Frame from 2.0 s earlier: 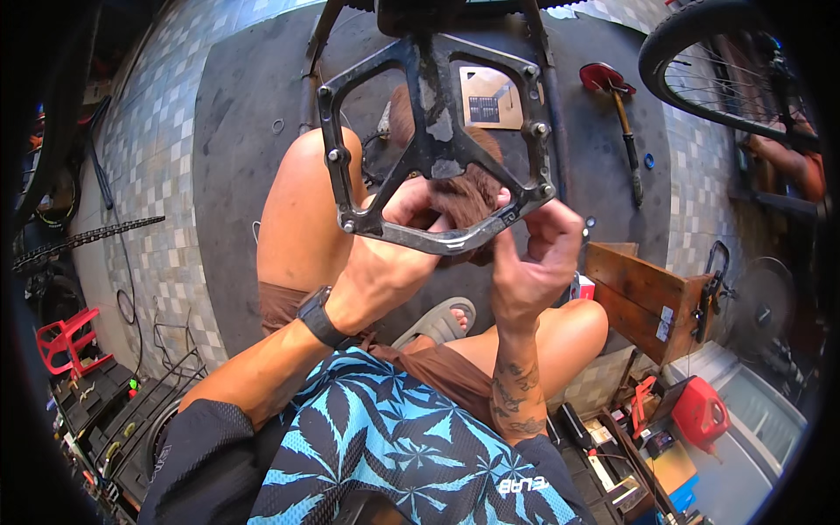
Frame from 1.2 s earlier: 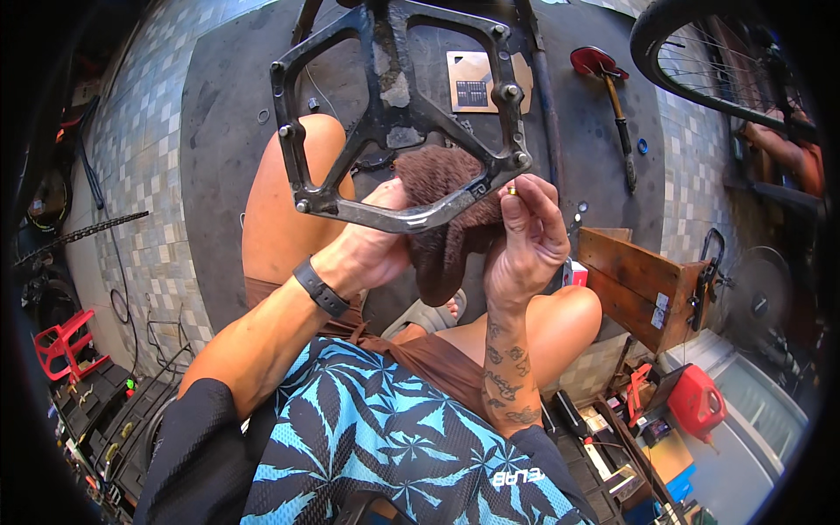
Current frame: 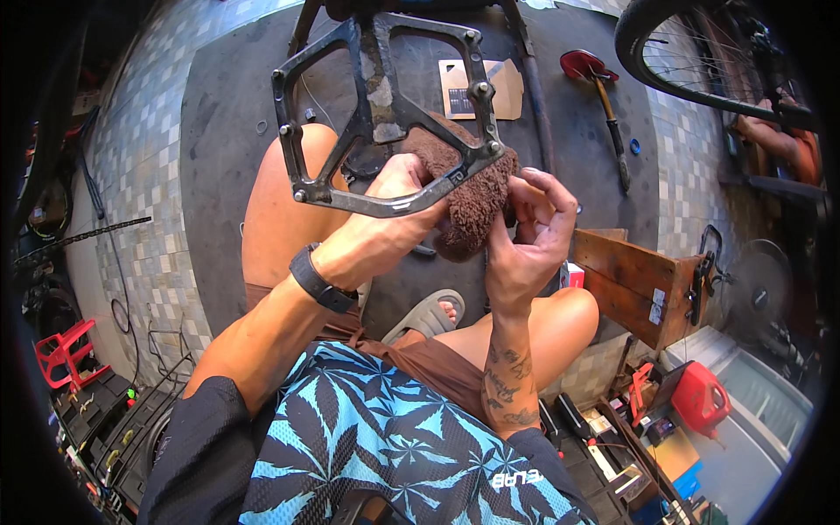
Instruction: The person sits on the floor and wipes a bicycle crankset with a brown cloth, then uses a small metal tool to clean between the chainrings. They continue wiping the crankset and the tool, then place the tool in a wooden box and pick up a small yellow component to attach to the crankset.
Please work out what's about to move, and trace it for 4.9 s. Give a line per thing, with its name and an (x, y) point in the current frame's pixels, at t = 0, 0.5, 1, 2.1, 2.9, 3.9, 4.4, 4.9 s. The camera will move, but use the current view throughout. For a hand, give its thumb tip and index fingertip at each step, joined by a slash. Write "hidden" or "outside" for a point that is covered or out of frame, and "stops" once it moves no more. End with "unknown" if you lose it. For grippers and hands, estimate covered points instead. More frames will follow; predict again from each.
brown cloth: (470, 197) (469, 201) (472, 190) (448, 202) (459, 207) (462, 205) (382, 170) (317, 123)
left hand: (467, 186)/(469, 165) (475, 172)/(493, 155) (488, 171)/(507, 154) (442, 193)/(456, 179) (454, 174)/(474, 165) (464, 195)/(475, 176) (330, 111)/(356, 103) (278, 87)/(297, 77)
right hand: (488, 202)/(533, 177) (495, 195)/(544, 176) (498, 191)/(542, 180) (507, 196)/(533, 170) (492, 199)/(537, 160) (488, 198)/(522, 170) (515, 161)/(519, 158) (492, 184)/(498, 178)

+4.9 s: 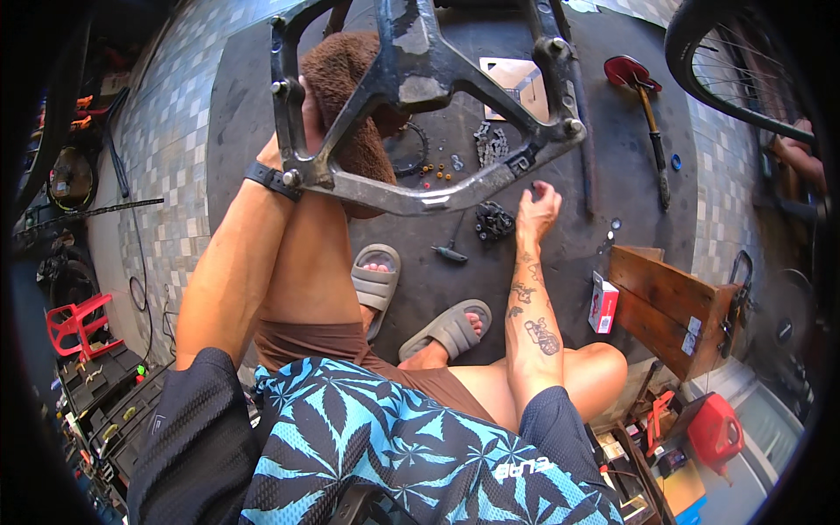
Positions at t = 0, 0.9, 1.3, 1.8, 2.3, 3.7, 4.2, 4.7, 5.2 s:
brown cloth: (348, 112) (400, 161) (482, 148) (487, 142) (489, 147) (487, 164) (505, 145) (488, 159) (486, 167)
left hand: (307, 71)/(328, 63) (414, 84)/(433, 85) (481, 131)/(496, 133) (491, 121)/(511, 118) (499, 116)/(522, 117) (476, 123)/(475, 114) (479, 118)/(497, 121) (463, 109)/(481, 111) (461, 104)/(484, 106)
right hand: (530, 191)/(537, 185) (480, 119)/(487, 115) (510, 132)/(515, 118) (516, 140)/(522, 124) (529, 147)/(537, 128) (509, 130)/(516, 114) (545, 124)/(555, 112) (515, 123)/(521, 108) (514, 120)/(519, 104)

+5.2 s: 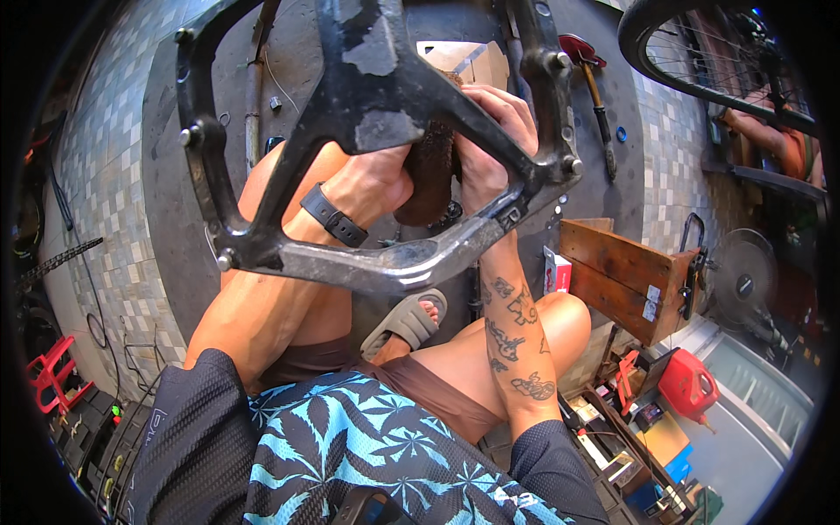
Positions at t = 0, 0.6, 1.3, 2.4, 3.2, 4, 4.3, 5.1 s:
brown cloth: (430, 160) (443, 129) (438, 126) (506, 177) (459, 108) (454, 131) (463, 138) (436, 140)
left hand: (402, 96)/(426, 95) (437, 102)/(446, 89) (426, 79)/(470, 90) (459, 125)/(493, 148) (477, 117)/(494, 117) (447, 105)/(479, 112) (472, 113)/(494, 113) (438, 107)/(468, 115)
right hand: (460, 110)/(466, 93) (466, 111)/(472, 91) (466, 120)/(480, 107) (636, 153)/(632, 153) (509, 142)/(515, 125) (495, 140)/(508, 126) (499, 141)/(507, 126) (496, 151)/(503, 127)

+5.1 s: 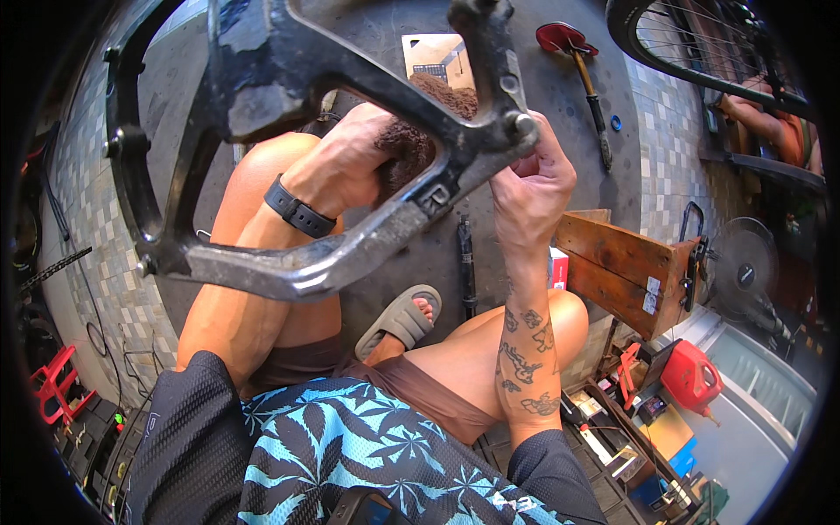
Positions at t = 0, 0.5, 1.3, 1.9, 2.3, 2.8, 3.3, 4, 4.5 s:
brown cloth: (417, 131) (418, 118) (425, 111) (429, 127) (430, 146) (433, 102) (427, 150) (303, 49) (287, 75)
left hand: (418, 98)/(450, 104) (412, 102)/(440, 107) (446, 106)/(459, 99) (438, 105)/(454, 95) (431, 93)/(473, 99) (456, 110)/(465, 102) (422, 87)/(449, 91) (345, 32)/(372, 36) (247, 39)/(288, 21)
right hand: (480, 140)/(486, 114) (477, 139)/(480, 119) (485, 129)/(489, 115) (471, 121)/(474, 105) (468, 119)/(479, 109) (473, 120)/(478, 104) (467, 117)/(471, 102) (468, 171)/(469, 170) (469, 170)/(474, 166)

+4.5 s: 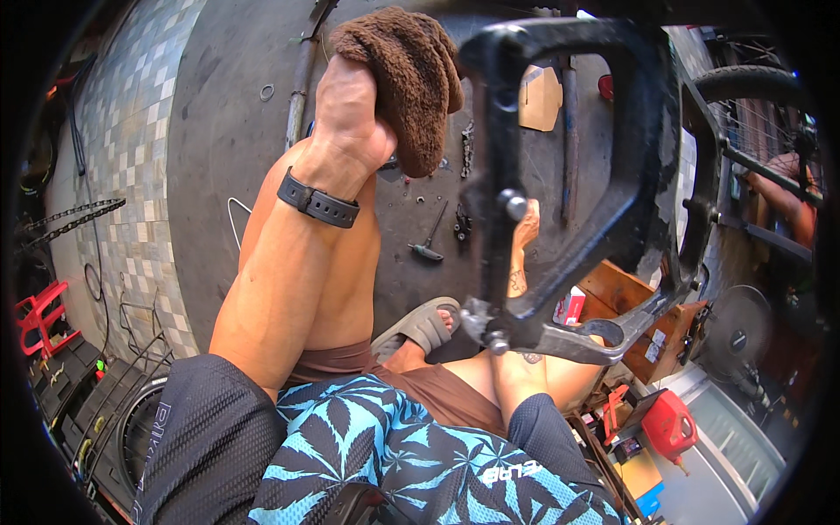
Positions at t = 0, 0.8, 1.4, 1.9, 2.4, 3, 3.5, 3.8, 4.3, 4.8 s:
brown cloth: (409, 79) (416, 99) (488, 195) (513, 174) (510, 171) (510, 180) (514, 183) (512, 178) (512, 176) (520, 154)
left hand: (376, 25)/(424, 23) (443, 98)/(458, 107) (523, 122)/(528, 126) (513, 129)/(516, 120) (499, 132)/(514, 128) (493, 133)/(504, 126) (507, 144)/(514, 135) (520, 141)/(526, 134) (507, 129)/(516, 127) (502, 134)/(513, 136)
right hand: (514, 198)/(519, 195) (498, 128)/(505, 128) (548, 149)/(557, 129) (566, 161)/(575, 143) (573, 161)/(585, 150) (552, 158)/(563, 146) (561, 153)/(571, 140) (566, 158)/(572, 147) (566, 163)/(572, 150) (557, 165)/(564, 149)

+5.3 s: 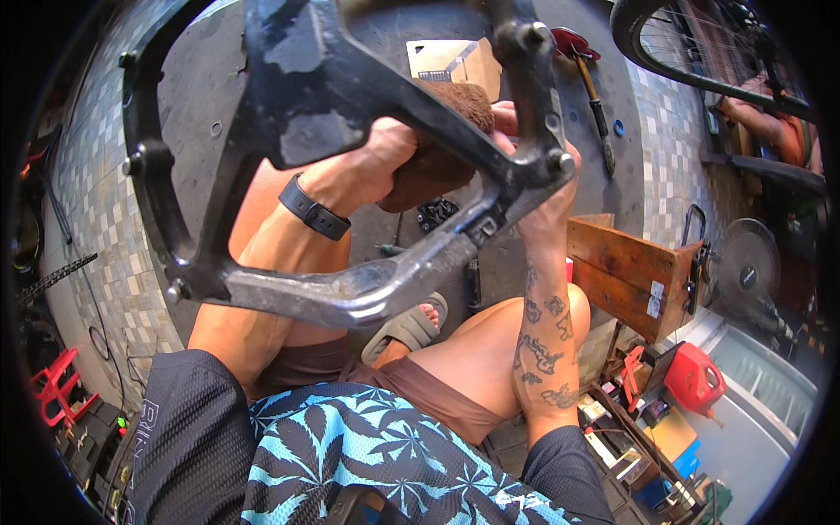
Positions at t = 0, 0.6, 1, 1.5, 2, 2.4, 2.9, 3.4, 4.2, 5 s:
brown cloth: (440, 144) (393, 166) (297, 80) (242, 111) (253, 106) (310, 99) (357, 108) (377, 102) (416, 154) (433, 152)
small gold bolt: hidden hidden hidden hidden hidden (383, 110) (391, 82) hidden hidden hidden
left hand: (474, 121)/(491, 126) (408, 72)/(417, 73) (283, 61)/(296, 48) (214, 106)/(229, 79) (229, 101)/(244, 77) (309, 89)/(328, 95) (365, 72)/(383, 75) (383, 68)/(405, 64) (418, 82)/(439, 77) (399, 102)/(427, 84)
right hand: (489, 133)/(488, 116) (481, 141)/(483, 136) (467, 173)/(472, 173) (382, 172)/(379, 157) (366, 174)/(371, 167) (389, 108)/(399, 107) (385, 86)/(412, 45) (412, 92)/(427, 46) (463, 95)/(466, 75) (462, 98)/(467, 80)

